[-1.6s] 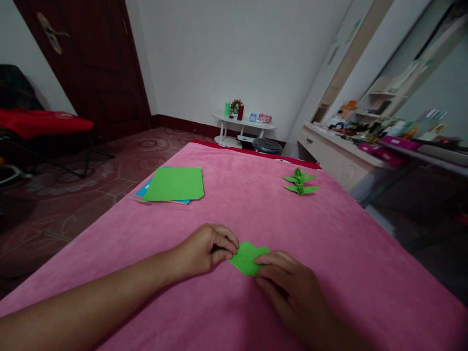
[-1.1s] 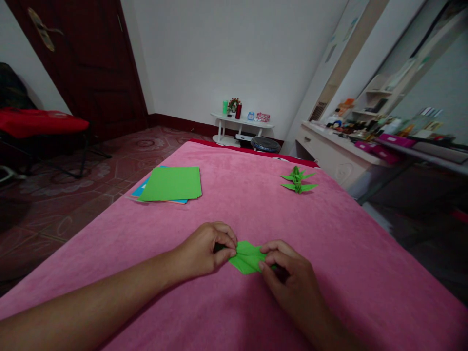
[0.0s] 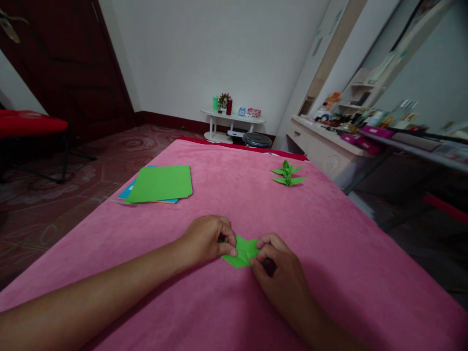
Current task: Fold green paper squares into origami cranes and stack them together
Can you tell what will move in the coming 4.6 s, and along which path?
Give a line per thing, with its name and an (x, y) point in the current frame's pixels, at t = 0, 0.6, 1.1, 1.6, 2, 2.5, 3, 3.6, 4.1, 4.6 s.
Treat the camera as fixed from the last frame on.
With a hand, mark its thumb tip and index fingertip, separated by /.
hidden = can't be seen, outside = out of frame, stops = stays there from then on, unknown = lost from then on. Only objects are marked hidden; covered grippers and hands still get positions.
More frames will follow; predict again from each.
partly folded green origami paper: (243, 253) (249, 253) (246, 253) (246, 253) (246, 253) (247, 253) (245, 254) (249, 186) (252, 198) (254, 198)
left hand: (237, 254)/(235, 250) (240, 254)/(235, 250) (238, 255)/(235, 250) (239, 252)/(233, 251) (239, 252)/(233, 250) (237, 254)/(233, 239) (242, 261)/(231, 246) (252, 190)/(247, 191) (253, 199)/(256, 209) (252, 203)/(256, 209)
right hand: (258, 262)/(260, 270) (273, 264)/(268, 266) (259, 262)/(256, 264) (262, 259)/(262, 276) (261, 260)/(264, 274) (261, 262)/(262, 251) (262, 261)/(265, 265) (252, 189)/(250, 197) (259, 197)/(262, 210) (261, 196)/(265, 210)

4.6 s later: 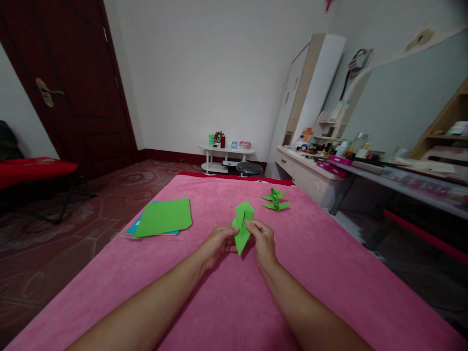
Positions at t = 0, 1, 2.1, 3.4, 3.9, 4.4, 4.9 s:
partly folded green origami paper: (243, 225) (237, 223) (235, 221) (240, 225) (241, 231) (244, 237) (242, 239)
left hand: (241, 230)/(245, 234) (240, 229)/(241, 236) (238, 227)/(238, 237) (245, 232)/(240, 240) (245, 236)/(243, 243) (249, 242)/(244, 250) (248, 238)/(244, 243)
right hand: (248, 223)/(253, 235) (244, 225)/(241, 230) (240, 230)/(237, 228) (243, 226)/(241, 232) (249, 222)/(253, 236) (249, 221)/(249, 231) (242, 225)/(244, 228)

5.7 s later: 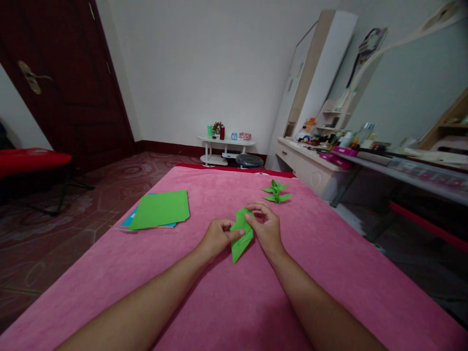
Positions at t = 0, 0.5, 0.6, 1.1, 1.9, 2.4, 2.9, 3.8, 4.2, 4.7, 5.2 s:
partly folded green origami paper: (242, 232) (241, 233) (241, 233) (241, 231) (242, 234) (238, 234) (238, 236) (245, 221) (244, 222) stops
left hand: (248, 232)/(243, 235) (246, 231)/(239, 236) (246, 231)/(240, 235) (246, 232)/(238, 237) (248, 231)/(243, 235) (239, 220)/(232, 227) (234, 215)/(231, 230) (247, 235)/(242, 236) (244, 226)/(245, 228) stops
right hand: (248, 214)/(248, 209) (250, 213)/(249, 215) (251, 212)/(249, 209) (247, 214)/(252, 200) (244, 217)/(244, 217) (240, 215)/(241, 215) (242, 218)/(244, 224) (253, 210)/(253, 214) (251, 211)/(251, 215) (247, 216)/(247, 206) (257, 208)/(256, 205)

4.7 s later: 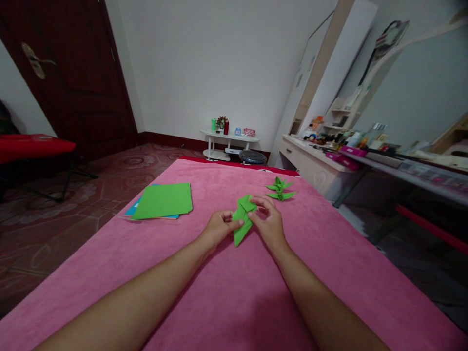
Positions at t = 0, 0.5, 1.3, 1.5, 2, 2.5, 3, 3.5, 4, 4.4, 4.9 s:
right hand: (252, 211)/(252, 202) (262, 204)/(261, 201) (253, 209)/(257, 211) (252, 215)/(258, 202) (242, 218)/(244, 213) (249, 212)/(255, 204) (256, 207)/(257, 197) (251, 212)/(253, 208) (247, 216)/(248, 212) (245, 216)/(243, 210) (243, 217)/(239, 213)

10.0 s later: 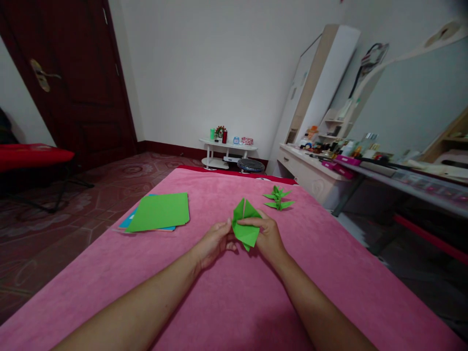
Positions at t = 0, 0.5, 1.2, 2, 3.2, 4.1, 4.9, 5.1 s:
partly folded green origami paper: (246, 223) (244, 224) (243, 226) (241, 228) (241, 230) (250, 242) stops
left hand: (233, 221)/(243, 227) (232, 219)/(244, 229) (235, 220)/(241, 233) (233, 220)/(235, 238) (235, 222)/(230, 240) (244, 230)/(239, 249) stops
right hand: (242, 228)/(238, 222) (240, 229)/(235, 221) (237, 233)/(232, 225) (238, 233)/(231, 227) (253, 231)/(247, 226) (244, 227)/(247, 211) (248, 220)/(250, 226) (249, 220)/(250, 226)

